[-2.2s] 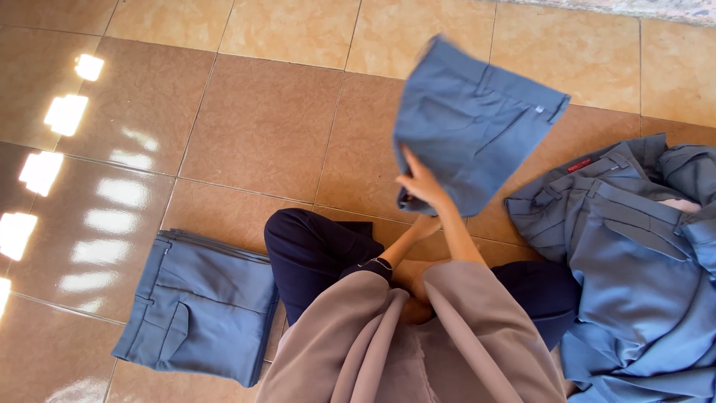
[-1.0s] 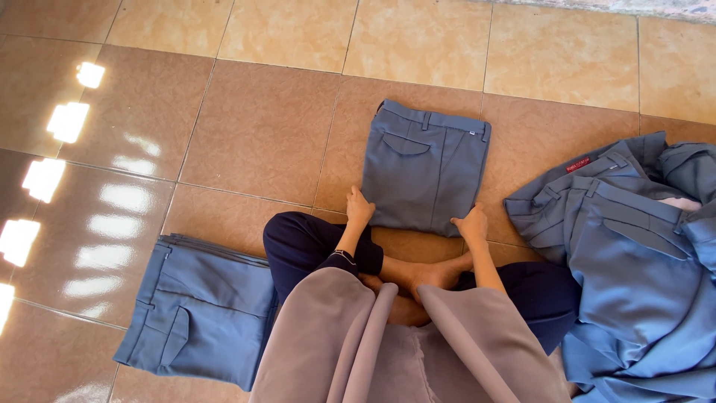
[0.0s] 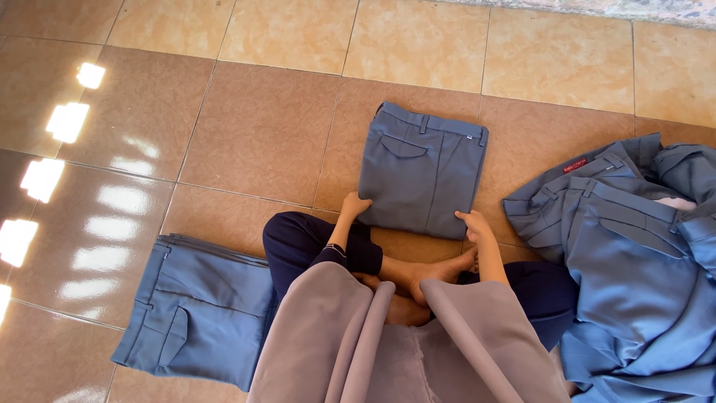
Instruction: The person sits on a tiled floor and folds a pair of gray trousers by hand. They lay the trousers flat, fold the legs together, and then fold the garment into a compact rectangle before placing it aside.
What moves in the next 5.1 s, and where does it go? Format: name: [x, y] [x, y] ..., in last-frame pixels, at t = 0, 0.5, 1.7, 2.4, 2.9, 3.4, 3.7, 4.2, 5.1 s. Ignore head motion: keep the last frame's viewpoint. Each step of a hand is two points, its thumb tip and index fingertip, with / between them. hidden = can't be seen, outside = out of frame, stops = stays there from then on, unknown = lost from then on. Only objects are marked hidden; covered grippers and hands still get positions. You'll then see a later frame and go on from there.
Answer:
folded gray-blue trousers: [422, 171] [422, 178] [414, 181] [265, 213] [177, 290] [200, 311] [203, 310] [195, 321] [190, 321]
left hand: [375, 203]/[365, 196] [375, 200]/[356, 191] [361, 164]/[356, 166] [190, 255]/[204, 250] [123, 360]/[145, 350] [189, 361]/[184, 368] [204, 361]/[191, 372] [198, 365]/[156, 382] [209, 332]/[180, 342]
right hand: [449, 209]/[465, 206] [456, 206]/[477, 204] [463, 169]/[465, 169] [313, 175]/[308, 169] [202, 238]/[196, 236] [224, 266]/[234, 241] [248, 273]/[243, 250] [233, 281]/[215, 251] [222, 305]/[205, 286]

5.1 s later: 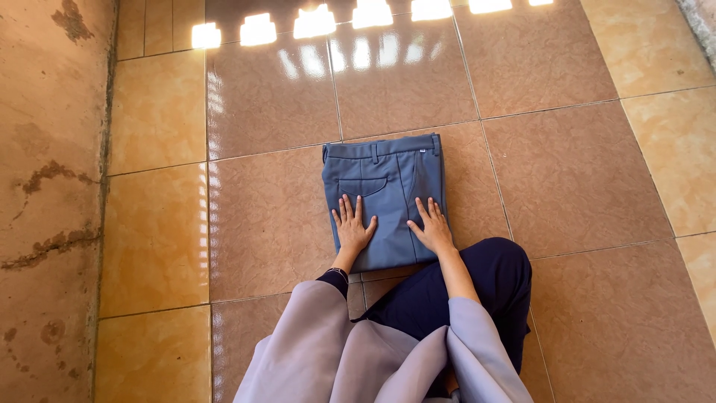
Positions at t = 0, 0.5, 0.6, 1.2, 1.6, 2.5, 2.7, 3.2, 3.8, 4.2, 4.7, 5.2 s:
left hand: [376, 217]/[359, 196] [383, 219]/[367, 199] [393, 216]/[377, 195] [494, 220]/[487, 190] [568, 263]/[572, 231] outside outside outside outside outside outside outside
right hand: [407, 221]/[416, 198] [412, 222]/[420, 197] [417, 218]/[428, 194] [532, 234]/[561, 215] [609, 305]/[653, 297] outside outside outside outside outside outside outside

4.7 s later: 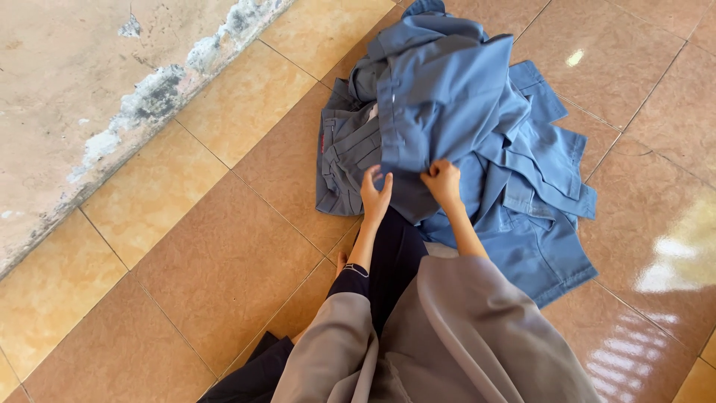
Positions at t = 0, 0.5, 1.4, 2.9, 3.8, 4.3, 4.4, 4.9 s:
gray-blue trousers: [445, 103] [442, 146] [417, 174] [220, 277] [260, 274] [268, 259] [266, 260] [243, 257]
left hand: [390, 173]/[378, 164] [439, 213]/[403, 171] [372, 212]/[376, 202] [189, 318]/[170, 317] [195, 318]/[216, 338] [242, 297]/[245, 314] [238, 300]/[239, 315] [237, 298]/[231, 290]
right hand: [424, 175]/[434, 177] [400, 253]/[420, 248] [442, 163]/[459, 139] [239, 263]/[247, 241] [307, 257]/[294, 248] [317, 266]/[302, 265] [317, 267]/[302, 267] [278, 220]/[279, 207]

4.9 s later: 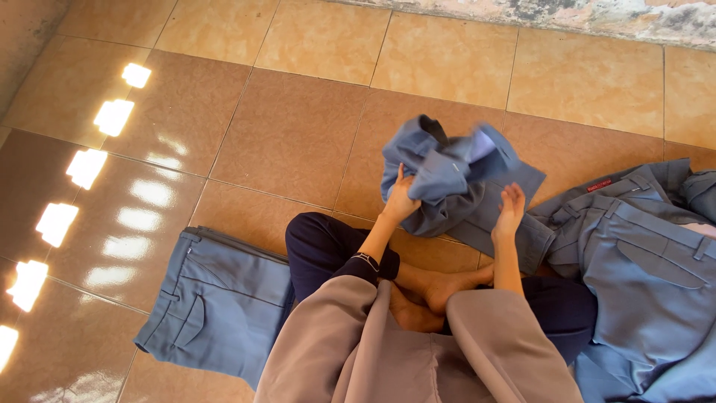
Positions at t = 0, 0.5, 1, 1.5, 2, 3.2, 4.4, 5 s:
gray-blue trousers: [456, 179] [448, 191] [447, 190] [440, 192] [442, 201] [446, 202] [440, 208] [451, 206]
left hand: [416, 194]/[420, 185] [425, 242]/[414, 185] [426, 213]/[410, 189] [359, 182]/[352, 182] [382, 177]/[378, 204] [409, 196]/[393, 219] [345, 165]/[351, 159] [410, 213]/[424, 192]
right hand: [505, 190]/[516, 183] [447, 210]/[446, 193] [445, 237]/[443, 217] [492, 186]/[513, 174] [448, 164]/[461, 161] [411, 215]/[411, 207] [503, 204]/[502, 195] [424, 204]/[425, 195]

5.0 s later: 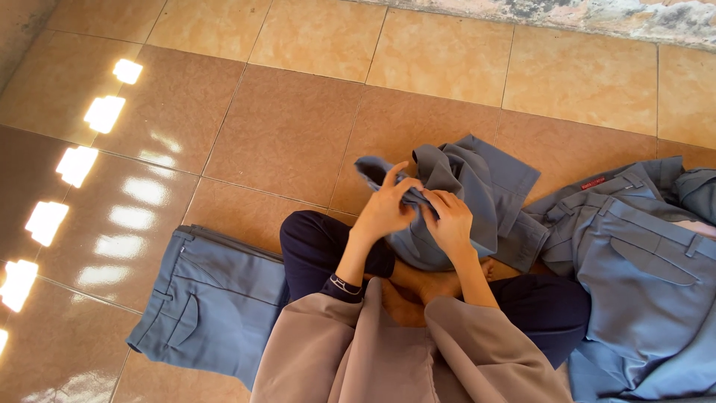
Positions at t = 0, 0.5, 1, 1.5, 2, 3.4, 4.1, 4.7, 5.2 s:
gray-blue trousers: [450, 204] [426, 198] [408, 191] [501, 158] [450, 194] [448, 196] [389, 155] [380, 142] [394, 144]
left hand: [409, 211]/[423, 190] [367, 179]/[375, 155] [350, 156]/[356, 143] [344, 145]/[351, 136] [336, 170]/[335, 159] [395, 193]/[395, 186] [353, 119]/[352, 121] [331, 85]/[337, 85] [314, 82]/[317, 84]
right hand: [422, 201]/[423, 193] [421, 217]/[429, 211] [459, 199]/[458, 196] [589, 198]/[631, 182] [477, 214]/[475, 214] [467, 207]/[461, 204] [470, 218]/[475, 207] [470, 211]/[484, 207] [541, 186]/[541, 175]

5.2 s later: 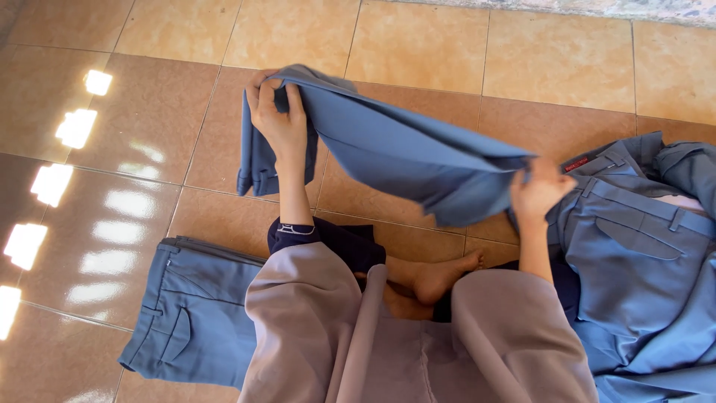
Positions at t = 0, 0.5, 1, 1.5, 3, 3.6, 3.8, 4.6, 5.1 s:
gray-blue trousers: [375, 140] [364, 162] [371, 165] [369, 174] [405, 170] [357, 164] [338, 161] stops
left hand: [285, 83]/[288, 84] [268, 103]/[265, 92] [259, 99]/[258, 94] [263, 103]/[264, 99] [382, 226]/[373, 185] [341, 192]/[327, 168] [313, 189]/[290, 176] [333, 183]/[332, 182] [332, 189]/[331, 189]
right hand: [525, 172]/[525, 161] [491, 214]/[491, 216] [492, 222]/[494, 213] [520, 214]/[536, 230] [482, 239]/[481, 222] [476, 236]/[494, 203] [469, 239]/[479, 218] [492, 219]/[492, 213] [481, 225]/[483, 227]

